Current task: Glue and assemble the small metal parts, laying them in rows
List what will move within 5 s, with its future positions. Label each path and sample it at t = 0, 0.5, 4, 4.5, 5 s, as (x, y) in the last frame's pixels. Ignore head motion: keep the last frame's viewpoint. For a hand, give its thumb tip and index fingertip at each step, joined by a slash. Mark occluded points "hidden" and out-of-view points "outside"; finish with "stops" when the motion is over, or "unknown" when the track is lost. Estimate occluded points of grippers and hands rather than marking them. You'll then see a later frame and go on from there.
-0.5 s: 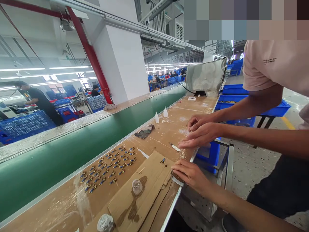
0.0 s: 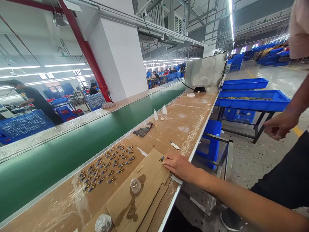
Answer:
right hand: (164, 165)/(165, 168) (169, 155)/(168, 155) outside outside outside

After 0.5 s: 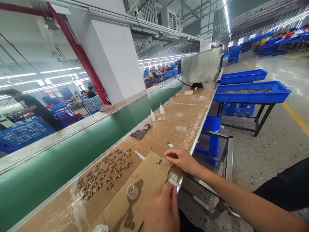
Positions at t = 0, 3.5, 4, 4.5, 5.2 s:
right hand: (165, 158)/(165, 158) outside outside outside outside

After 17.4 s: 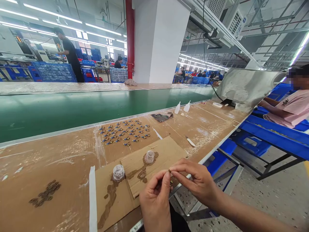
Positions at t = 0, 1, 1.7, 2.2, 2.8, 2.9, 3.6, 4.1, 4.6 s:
small blue and gold metal part: hidden (173, 183) (171, 183) (166, 178) (164, 182) (164, 182) (164, 184) (160, 179) (155, 184)
small dark bronze metal piece: (169, 171) (171, 171) (169, 171) (165, 166) hidden hidden hidden hidden (152, 171)
thin glue applicator stick: (173, 171) (188, 171) (186, 173) (168, 164) (164, 152) (164, 152) (153, 155) (159, 155) (165, 162)
left hand: (172, 173)/(171, 173) (174, 175)/(174, 175) (173, 172)/(171, 174) (166, 169)/(166, 169) (164, 171)/(164, 172) (164, 171)/(164, 173) (163, 173)/(163, 174) (158, 174)/(158, 173) (154, 173)/(151, 171)
right hand: (174, 174)/(170, 174) (176, 175)/(172, 174) (176, 174)/(168, 172) (169, 165)/(164, 165) (160, 152)/(156, 152) (159, 152)/(155, 152) (155, 157)/(150, 154) (159, 150)/(155, 151) (166, 162)/(160, 162)

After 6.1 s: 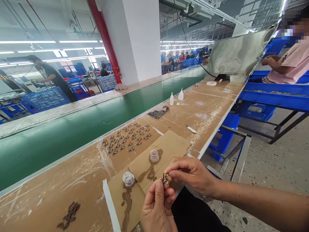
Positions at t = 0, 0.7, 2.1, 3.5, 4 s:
thin glue applicator stick: (168, 174) (167, 177) (168, 177) (185, 175) (186, 174)
left hand: (164, 182)/(162, 181) (166, 183)/(161, 186) (163, 183)/(161, 185) (167, 185)/(163, 188) (167, 186)/(164, 188)
right hand: (170, 175)/(165, 176) (170, 179)/(164, 179) stops

